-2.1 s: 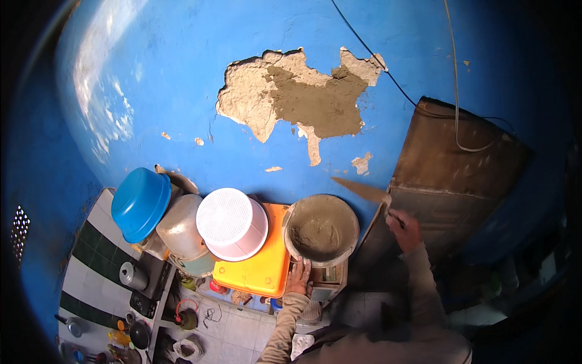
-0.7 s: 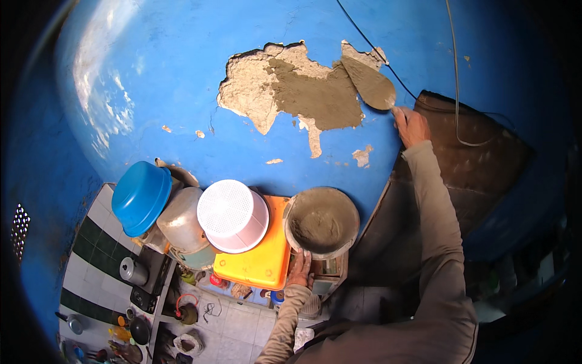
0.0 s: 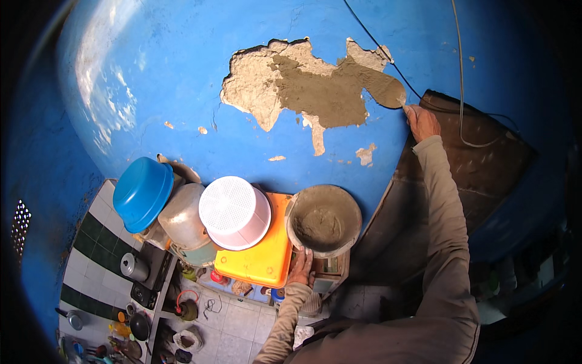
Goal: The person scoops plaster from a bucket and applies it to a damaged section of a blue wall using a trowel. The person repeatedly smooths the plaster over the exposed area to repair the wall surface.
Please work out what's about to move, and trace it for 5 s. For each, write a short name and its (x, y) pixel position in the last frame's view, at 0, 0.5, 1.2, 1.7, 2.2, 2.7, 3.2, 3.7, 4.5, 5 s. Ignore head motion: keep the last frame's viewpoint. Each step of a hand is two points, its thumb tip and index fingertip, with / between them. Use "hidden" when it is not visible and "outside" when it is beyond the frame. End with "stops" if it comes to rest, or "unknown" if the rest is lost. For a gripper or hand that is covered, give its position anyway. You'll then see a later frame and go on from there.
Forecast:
pointed metal trowel: (388, 92) (379, 91) (376, 105) (389, 103) (353, 200) (328, 233) (330, 223) (353, 213) (391, 158) (396, 180)
right hand: (406, 110)/(408, 113) (395, 111)/(397, 114) (394, 124)/(395, 129) (403, 121)/(406, 126) (377, 207)/(377, 201) (344, 223)/(342, 220) (350, 227)/(349, 219) (366, 227)/(367, 221) (403, 168)/(393, 163) (406, 204)/(401, 202)

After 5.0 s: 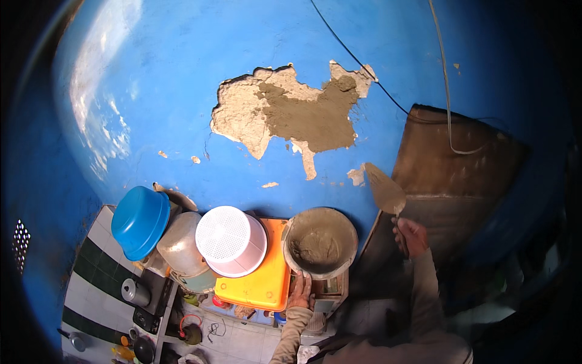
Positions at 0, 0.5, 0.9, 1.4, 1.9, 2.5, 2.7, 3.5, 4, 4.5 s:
pointed metal trowel: (389, 197) (369, 116) (378, 120) (382, 119) (382, 130) (378, 128) (368, 124) (368, 124) (368, 123) (367, 115)
right hand: (401, 219)/(396, 217) (377, 144)/(381, 140) (388, 142)/(388, 146) (392, 143)/(393, 144) (391, 153)/(388, 161) (391, 148)/(384, 158) (386, 137)/(376, 151) (387, 141)/(373, 154) (388, 138)/(371, 148) (379, 138)/(383, 138)

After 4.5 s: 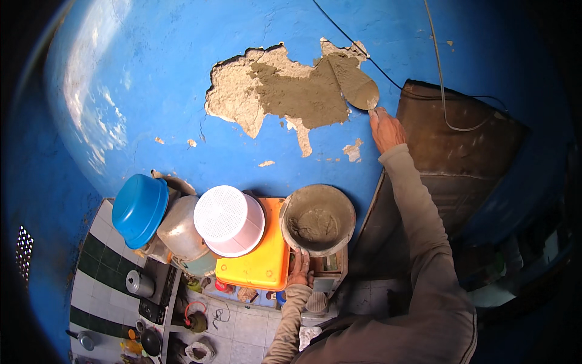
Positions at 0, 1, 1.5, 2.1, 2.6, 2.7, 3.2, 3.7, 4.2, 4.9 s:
pointed metal trowel: (360, 91) (332, 207) (320, 225) (348, 211) (351, 205) (352, 199) (360, 138) (363, 100) (348, 122) (356, 87)
right hand: (373, 113)/(377, 114) (349, 204)/(345, 197) (344, 229)/(340, 221) (364, 225)/(364, 217) (365, 219)/(366, 211) (366, 215)/(367, 206) (387, 163)/(377, 154) (379, 126)/(372, 129) (354, 153)/(354, 143) (374, 106)/(366, 111)

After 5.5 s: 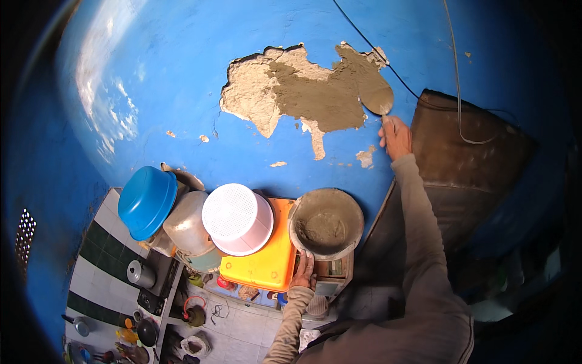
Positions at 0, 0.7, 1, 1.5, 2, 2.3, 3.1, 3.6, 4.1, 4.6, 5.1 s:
pointed metal trowel: (376, 96) (364, 101) (383, 98) (373, 113) (385, 104) (364, 164) (325, 232) (331, 228) (353, 217) (372, 187) (396, 95)
right hand: (384, 120)/(380, 125) (375, 125)/(375, 125) (389, 123)/(387, 126) (383, 133)/(384, 138) (395, 127)/(395, 130) (386, 182)/(385, 179) (343, 227)/(338, 223) (352, 231)/(349, 223) (367, 232)/(369, 223) (387, 206)/(387, 196) (410, 116)/(403, 118)

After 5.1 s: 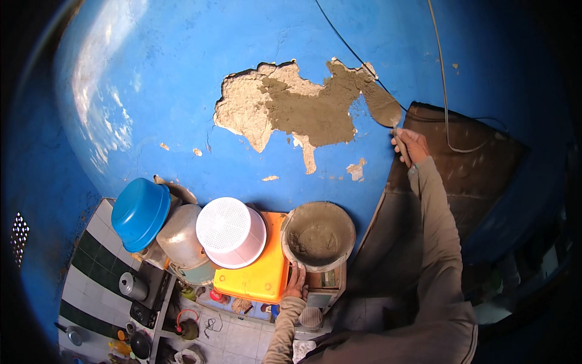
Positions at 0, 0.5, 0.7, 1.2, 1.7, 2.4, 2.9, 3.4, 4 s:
pointed metal trowel: (385, 109) (384, 121) (384, 138) (377, 170) (403, 92) (416, 81) (403, 56) (390, 50) (398, 50)
right hand: (399, 129)/(392, 131) (399, 141)/(393, 148) (403, 160)/(395, 165) (385, 198)/(385, 193) (425, 117)/(429, 114) (441, 100)/(446, 97) (431, 53)/(431, 47) (412, 40)/(416, 37) (417, 42)/(424, 43)

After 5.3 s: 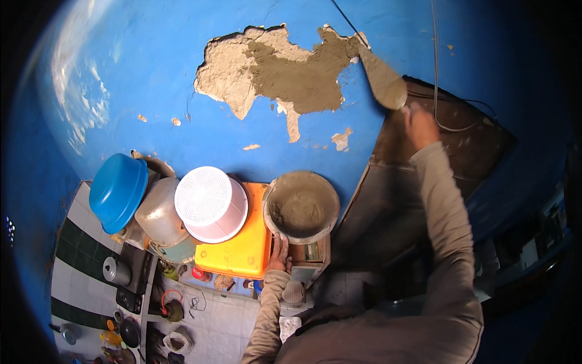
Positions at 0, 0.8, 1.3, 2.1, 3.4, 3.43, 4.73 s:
pointed metal trowel: (389, 89) (365, 91) (355, 88) (334, 84) (332, 84) (332, 84) (336, 79)
right hand: (405, 109)/(411, 113) (371, 112)/(373, 119) (359, 108)/(359, 117) (330, 103)/(334, 110) (327, 103)/(333, 109) (327, 104)/(333, 111) (336, 99)/(343, 102)

